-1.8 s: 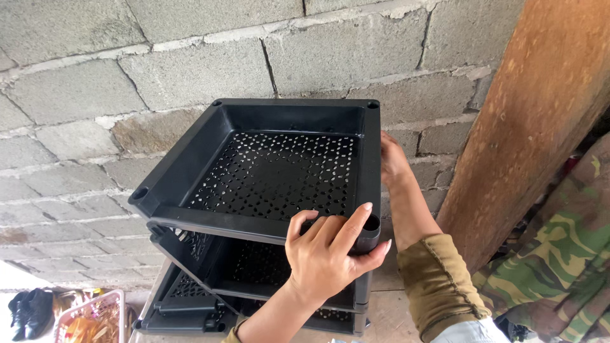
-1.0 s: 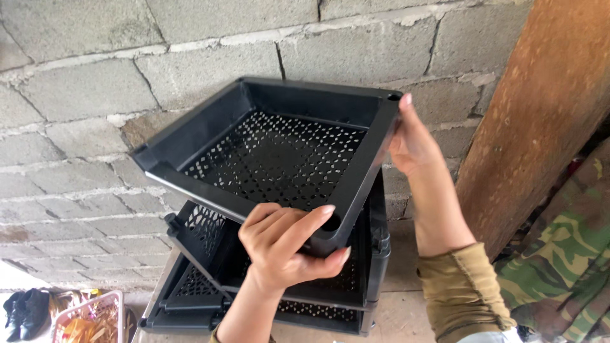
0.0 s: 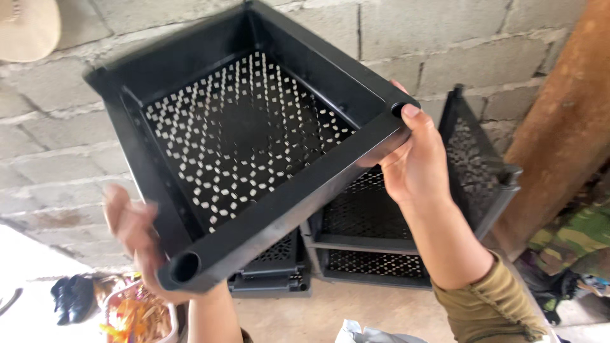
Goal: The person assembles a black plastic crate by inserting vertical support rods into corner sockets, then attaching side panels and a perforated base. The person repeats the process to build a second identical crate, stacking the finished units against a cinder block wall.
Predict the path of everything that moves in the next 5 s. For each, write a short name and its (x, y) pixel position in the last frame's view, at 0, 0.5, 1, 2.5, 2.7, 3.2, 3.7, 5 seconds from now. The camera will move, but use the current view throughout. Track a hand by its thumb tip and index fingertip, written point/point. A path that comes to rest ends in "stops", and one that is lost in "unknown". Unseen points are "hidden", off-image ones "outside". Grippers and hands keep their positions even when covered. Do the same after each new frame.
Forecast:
black perforated plastic tray: (246, 138) (162, 155) (172, 208) (259, 246) (259, 244) (252, 244) stops
left hand: (193, 260)/(144, 236) (32, 313)/(66, 277) (105, 286)/(113, 276) (212, 276)/(210, 271) (212, 275)/(211, 272) (212, 256)/(182, 259) (315, 254)/(293, 228) (329, 248)/(309, 228)
right hand: (411, 109)/(389, 86) (284, 169)/(289, 135) (242, 232)/(254, 208) (296, 276)/(303, 266) (297, 278)/(312, 277) (294, 288)/(287, 288) (301, 243)/(308, 236) (313, 248)/(319, 242)

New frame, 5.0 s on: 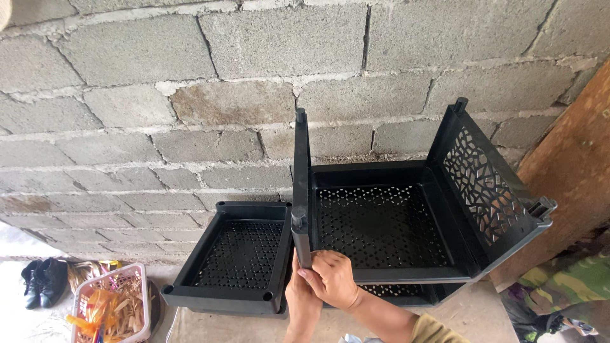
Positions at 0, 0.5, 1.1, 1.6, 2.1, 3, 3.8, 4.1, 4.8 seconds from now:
black lattice side panel: (301, 191) (300, 192) (296, 190) (300, 186) (300, 197) (326, 200) (322, 202) (319, 204) (328, 208)
left hand: (317, 269)/(297, 246) (311, 268)/(299, 249) (312, 271)/(300, 254) (315, 272)/(295, 251) (309, 292)/(297, 252) (307, 178)/(308, 169) (307, 180)/(311, 171) stops
right hand: (300, 271)/(307, 265) (298, 274)/(302, 269) (297, 270)/(301, 265) (298, 265)/(302, 262) (325, 240)/(325, 248) (334, 165)/(335, 167) (316, 165)/(318, 169) stops

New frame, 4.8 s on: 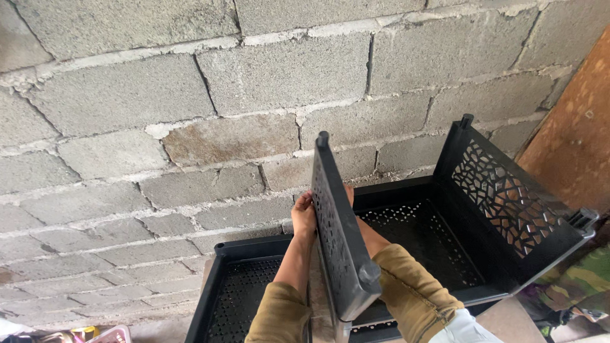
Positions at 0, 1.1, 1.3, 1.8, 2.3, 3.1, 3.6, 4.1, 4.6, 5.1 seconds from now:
black lattice side panel: (337, 229) (310, 207) (306, 210) (266, 216) (236, 242) (246, 284) (251, 291) (255, 288) stops
left hand: (314, 202)/(316, 192) (311, 205)/(318, 207) (309, 209)/(314, 209) (268, 231)/(291, 226) (207, 254)/(219, 258) (226, 279)/(219, 279) (231, 287)/(224, 285) (236, 288)/(224, 292) (256, 244)/(248, 238) (420, 225)/(419, 211)
right hand: (322, 188)/(322, 192) (315, 182)/(314, 182) (311, 179)/(315, 185) (296, 181)/(296, 185) (290, 203)/(276, 210) (268, 313)/(275, 308) (272, 317)/(282, 301) (265, 318)/(277, 283) (294, 281)/(290, 253) (436, 233)/(428, 221)

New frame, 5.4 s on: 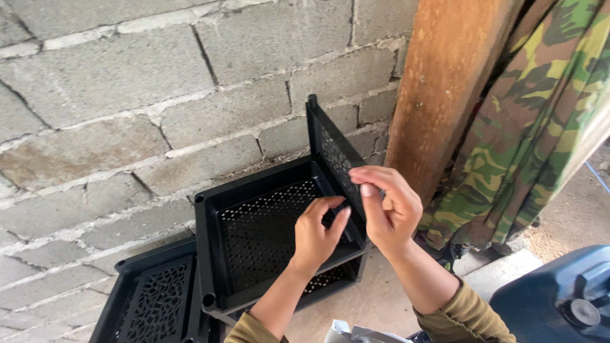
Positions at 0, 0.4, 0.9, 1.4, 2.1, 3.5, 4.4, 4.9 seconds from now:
black lattice side panel: (338, 162) (342, 164) (338, 161) (342, 159) (341, 159) (342, 178) (350, 180) (314, 136)
black perforated plastic tray: (272, 233) (272, 233) (278, 232) (277, 235) (276, 234) (270, 235) (275, 232) (288, 235)
left hand: (346, 211)/(338, 202) (359, 241)/(350, 229) (361, 242)/(351, 239) (359, 240)/(351, 248) (354, 236)/(347, 242) (304, 169)/(307, 158) (311, 166)/(305, 164) (285, 147)/(291, 151)
right hand: (366, 184)/(361, 176) (352, 220)/(373, 191) (354, 207)/(363, 198) (357, 203)/(364, 199) (355, 204)/(367, 197) (309, 123)/(320, 118) (314, 117)/(325, 114) (323, 66)/(334, 70)

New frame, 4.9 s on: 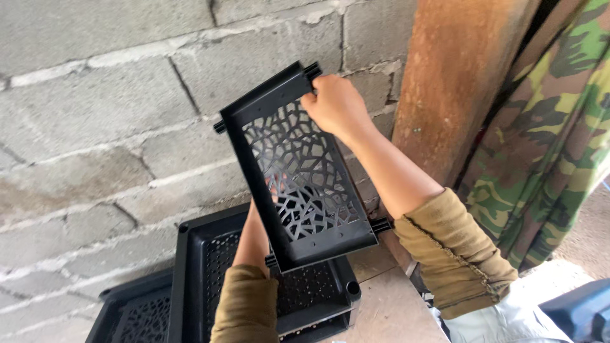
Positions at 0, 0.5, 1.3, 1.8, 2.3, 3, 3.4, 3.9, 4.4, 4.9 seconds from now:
black lattice side panel: (298, 170) (251, 171) (112, 300) (152, 325) (161, 328) (139, 333) stops
black perforated plastic tray: (267, 276) (267, 276) (267, 276) (267, 276) (267, 276) (267, 276) (269, 261) (281, 243) stops
left hand: (278, 170)/(284, 173) (176, 186)/(201, 182) (50, 338)/(57, 328) outside/(115, 338) outside/(117, 342) outside/(190, 317) (222, 337)/(206, 310) (231, 317)/(223, 294) (232, 314)/(230, 294) (208, 309)/(211, 293)
right hand: (308, 96)/(321, 99) (269, 104)/(280, 112) (140, 257)/(154, 256) (166, 290)/(179, 282) (161, 292)/(168, 275) (180, 337)/(174, 305) outside/(184, 313) (236, 323)/(205, 294) (237, 310)/(208, 288) (230, 307)/(210, 278)

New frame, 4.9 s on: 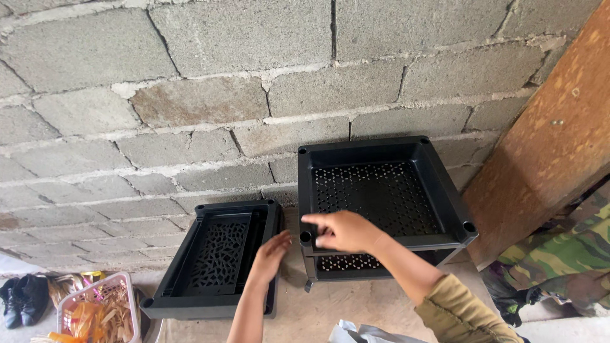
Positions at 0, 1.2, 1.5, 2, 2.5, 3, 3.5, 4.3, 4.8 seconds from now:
black perforated plastic tray: (376, 197) (383, 207) (386, 208) (386, 209) (385, 209) (385, 208) (379, 207) (372, 199) (362, 207)
left hand: (286, 244)/(288, 232) (315, 187)/(316, 173) (316, 187)/(318, 176) (311, 181)/(318, 171) (312, 182)/(319, 172) (315, 181)/(322, 170) (295, 169)/(291, 162) (395, 210)/(377, 175) (448, 261)/(468, 217)
right hand: (319, 246)/(303, 216) (310, 180)/(317, 148) (311, 182)/(316, 149) (313, 174)/(316, 153) (308, 181)/(315, 155) (308, 175)/(316, 150) (324, 171)/(337, 158) (456, 180)/(457, 181) (443, 193)/(438, 195)

